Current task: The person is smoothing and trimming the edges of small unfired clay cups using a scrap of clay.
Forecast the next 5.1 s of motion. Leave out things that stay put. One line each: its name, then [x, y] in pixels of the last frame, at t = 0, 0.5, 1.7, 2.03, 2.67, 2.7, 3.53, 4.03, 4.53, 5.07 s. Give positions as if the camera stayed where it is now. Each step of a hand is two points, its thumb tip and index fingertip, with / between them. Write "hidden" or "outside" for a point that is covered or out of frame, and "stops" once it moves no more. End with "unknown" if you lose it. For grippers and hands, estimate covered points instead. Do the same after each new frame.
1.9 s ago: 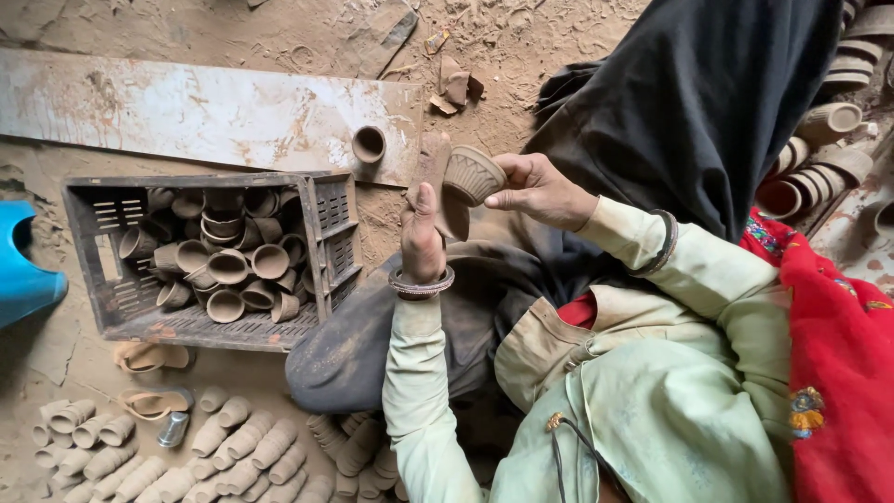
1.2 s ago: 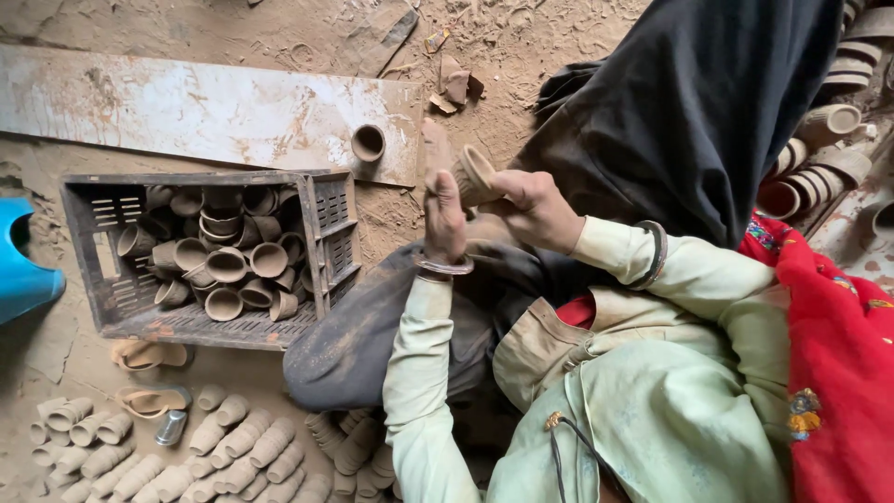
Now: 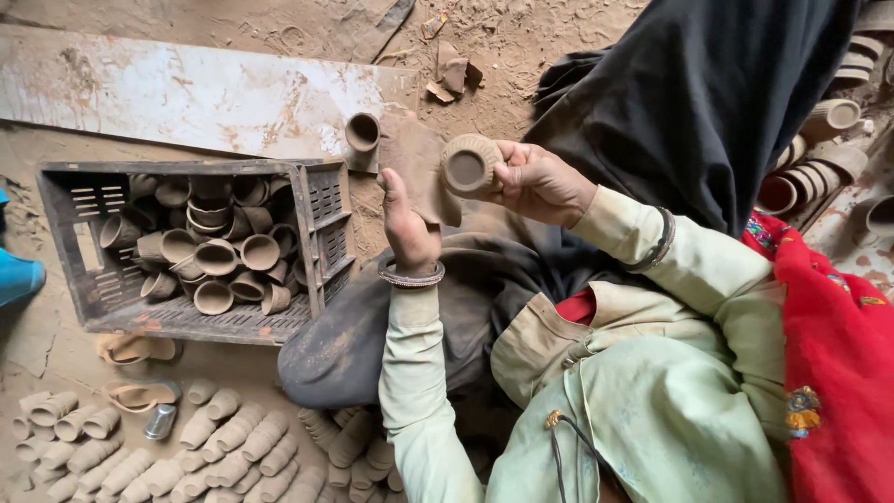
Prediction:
patterned small clay cup: [471, 165] [480, 155] [474, 171] [458, 190] [855, 34] [832, 45] hidden hidden hidden hidden
small clay cup: [363, 131] [363, 131] [363, 131] [363, 131] [363, 131] [363, 131] [363, 131] [363, 131] [363, 131] [362, 188]
flat clay-coloured smoothing scrap: [418, 165] [438, 173] [431, 156] [432, 135] [441, 159] [441, 161] [452, 155] [293, 209] [280, 244] [267, 246]
left hand: [381, 171]/[400, 132] [413, 172]/[430, 134] [450, 171]/[429, 121] [404, 140]/[443, 120] [392, 155]/[422, 107] [394, 155]/[422, 110] [408, 156]/[444, 128] [236, 246]/[239, 193] [213, 277]/[212, 230] [206, 286]/[204, 232]
right hand: [498, 169]/[467, 151] [510, 137]/[479, 137] [477, 205]/[470, 190] [481, 229]/[474, 198] [822, 63]/[843, 39] [808, 68]/[824, 47] unknown

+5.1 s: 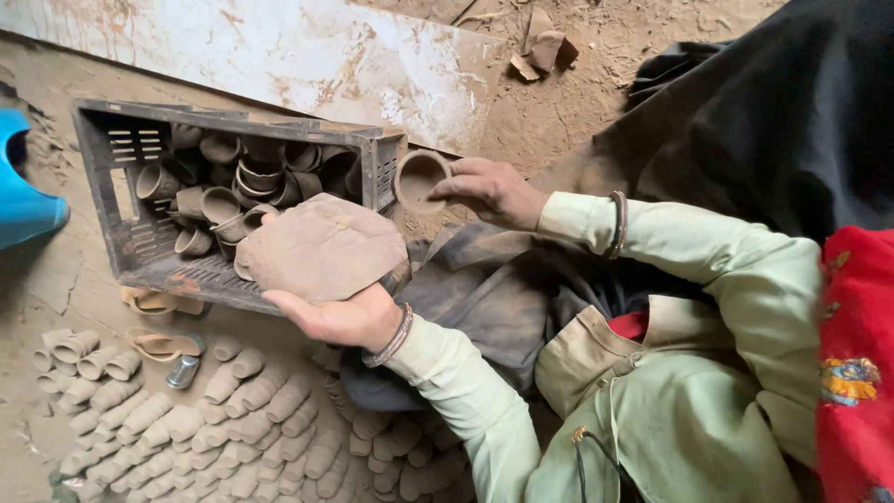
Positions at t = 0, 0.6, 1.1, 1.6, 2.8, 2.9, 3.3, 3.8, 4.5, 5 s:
small clay cup: [423, 182] [440, 196] [447, 192] [456, 195] [447, 202] [447, 201] [460, 221] [453, 242] [467, 234] [461, 211]
flat clay-coloured smoothing scrap: [321, 249] [388, 181] [391, 177] [399, 182] [392, 186] [393, 192] [401, 222] [397, 220] [423, 188] [418, 173]
left hand: [259, 297]/[252, 227] [344, 199]/[372, 143] [355, 197]/[385, 139] [361, 202]/[398, 146] [381, 208]/[397, 156] [409, 217]/[397, 162] [436, 249]/[411, 185] [409, 260]/[407, 191] [433, 222]/[431, 156] [400, 200]/[416, 145]
right hand: [450, 207]/[434, 193] [479, 213]/[447, 198] [475, 212]/[453, 193] [482, 214]/[468, 199] [477, 218]/[472, 178] [478, 220]/[475, 163] [483, 230]/[473, 186] [481, 241]/[472, 210] [476, 251]/[465, 191] [478, 249]/[461, 175]

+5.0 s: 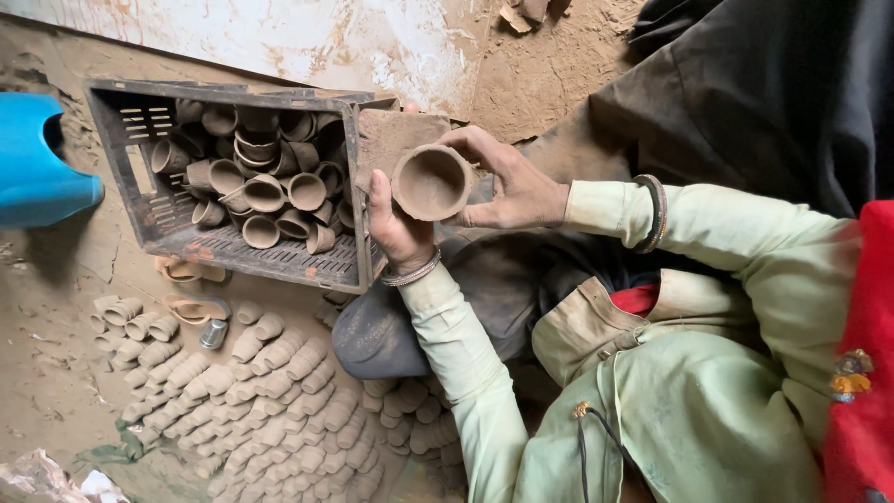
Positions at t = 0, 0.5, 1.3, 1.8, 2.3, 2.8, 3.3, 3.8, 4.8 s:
small clay cup: [432, 183] [468, 125] [517, 109] hidden hidden hidden hidden hidden [445, 191]
flat clay-coloured smoothing scrap: [391, 145] [365, 181] [351, 293] [382, 223] [417, 208] [423, 227] [437, 180] [393, 231] [387, 171]
left hand: [371, 174]/[390, 116] [330, 203]/[335, 130] [342, 328]/[293, 237] [534, 234]/[570, 196] [535, 191]/[539, 167] [503, 189]/[477, 147] [379, 162]/[371, 114] [447, 206]/[421, 179] [377, 177]/[368, 129]
right hand: [453, 222]/[434, 146] [495, 83]/[448, 124] [475, 73]/[505, 159] [461, 68]/[442, 86] [451, 129]/[459, 122] [460, 137]/[451, 132] [445, 191]/[449, 166] [472, 167]/[482, 148] [453, 213]/[444, 179]

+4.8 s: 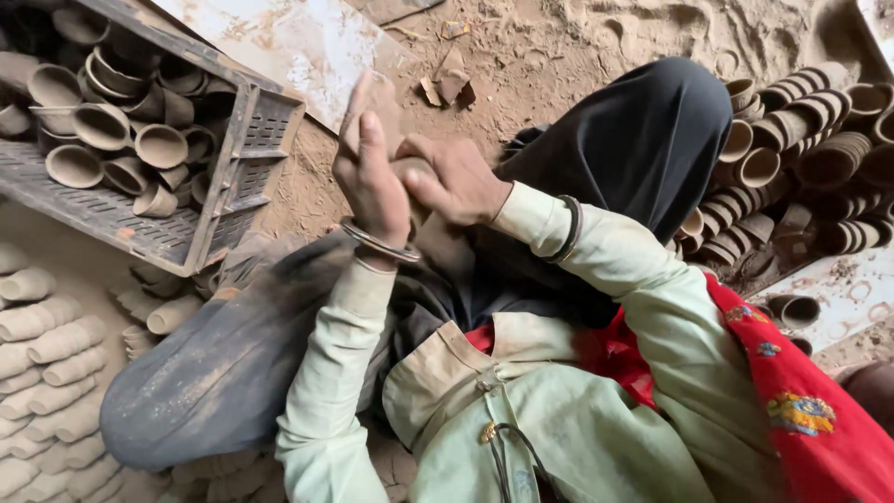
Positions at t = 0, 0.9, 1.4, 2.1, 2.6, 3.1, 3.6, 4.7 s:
small clay cup: [412, 176] [436, 177] [449, 178] [467, 141] [467, 136] [449, 131] [489, 114] [437, 161]
flat clay-coloured smoothing scrap: [377, 123] [390, 196] [399, 134] [336, 159] [395, 179] [352, 126] [363, 194] [446, 212]
left hand: [370, 120]/[375, 78] [375, 122]/[381, 86] [369, 137]/[391, 121] [341, 162]/[317, 107] [474, 192]/[486, 157] [442, 181]/[462, 147] [343, 201]/[344, 154] [457, 203]/[439, 168]
right hand: [414, 198]/[412, 167] [421, 162]/[422, 167] [456, 130]/[423, 154] [480, 83]/[421, 135] [487, 99]/[446, 121] [471, 95]/[445, 100] [500, 68]/[457, 97] [458, 132]/[431, 135]

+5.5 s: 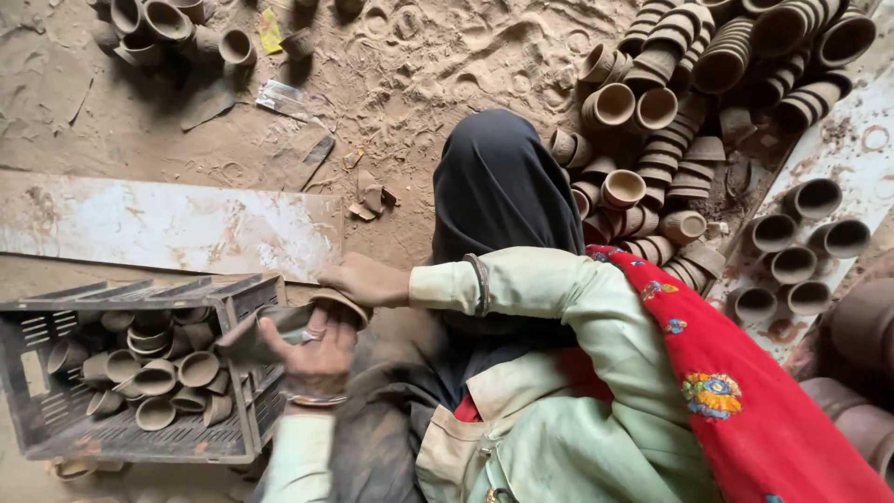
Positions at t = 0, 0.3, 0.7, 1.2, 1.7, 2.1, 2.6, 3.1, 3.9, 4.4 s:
small clay cup: [339, 303] [329, 272] [322, 283] [323, 300] [329, 277] [339, 294] [338, 259] [355, 260] [362, 268] [369, 270]
flat clay-coloured smoothing scrap: [263, 333] [358, 326] [363, 339] [242, 339] [267, 332] [285, 327] [359, 317] [247, 346] [275, 355] [286, 336]
left hand: [351, 316]/[347, 299] [359, 309]/[351, 291] [346, 316]/[328, 288] [345, 319]/[333, 306] [338, 302]/[318, 287] [355, 310]/[352, 290] [349, 307]/[346, 275] [223, 360]/[230, 324] [352, 308]/[340, 282] [369, 305]/[363, 286]
right hand: [327, 283]/[324, 287] [326, 257]/[314, 258] [309, 284]/[306, 272] [310, 279]/[315, 290] [306, 262]/[311, 269] [326, 266]/[328, 273] [326, 236]/[321, 248] [333, 234]/[329, 284] [354, 245]/[341, 265] [356, 246]/[347, 268]

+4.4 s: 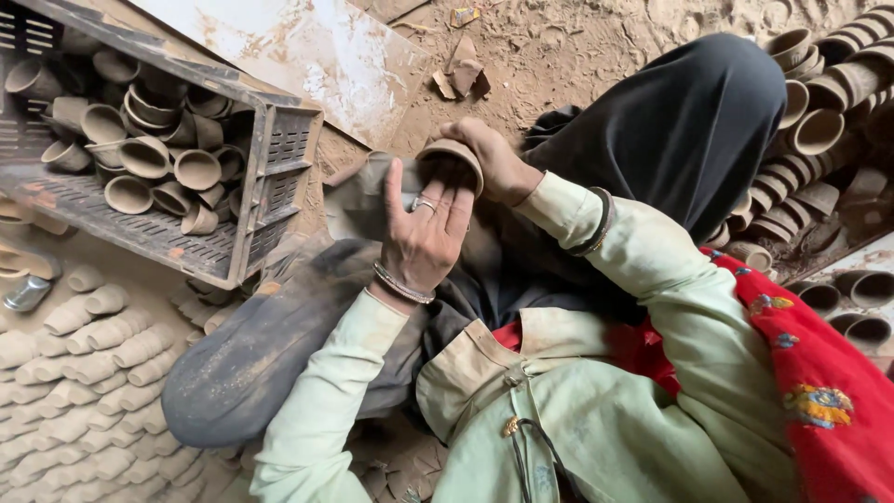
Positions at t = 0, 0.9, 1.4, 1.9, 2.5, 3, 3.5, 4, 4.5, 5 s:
small clay cup: [451, 165] [445, 192] [441, 156] [441, 160] [440, 166] [466, 170] [455, 158] [432, 173] [422, 172] [435, 153]
flat clay-coloured smoothing scrap: [360, 196] [375, 216] [364, 187] [363, 189] [363, 193] [369, 206] [345, 205] [383, 218] [411, 227] [432, 234]
left hand: [461, 203]/[465, 179] [449, 213]/[463, 198] [447, 182]/[454, 160] [456, 183]/[458, 160] [449, 189]/[457, 174] [372, 214]/[379, 164] [437, 222]/[442, 197] [471, 206]/[453, 193] [426, 206]/[432, 185] [435, 200]/[447, 180]
right hand: [450, 131]/[428, 151] [444, 148]/[431, 160] [451, 128]/[430, 139] [450, 126]/[429, 136] [443, 134]/[423, 149] [448, 122]/[425, 172] [450, 114]/[426, 141] [438, 142]/[420, 152] [428, 147]/[417, 152] [439, 127]/[430, 133]

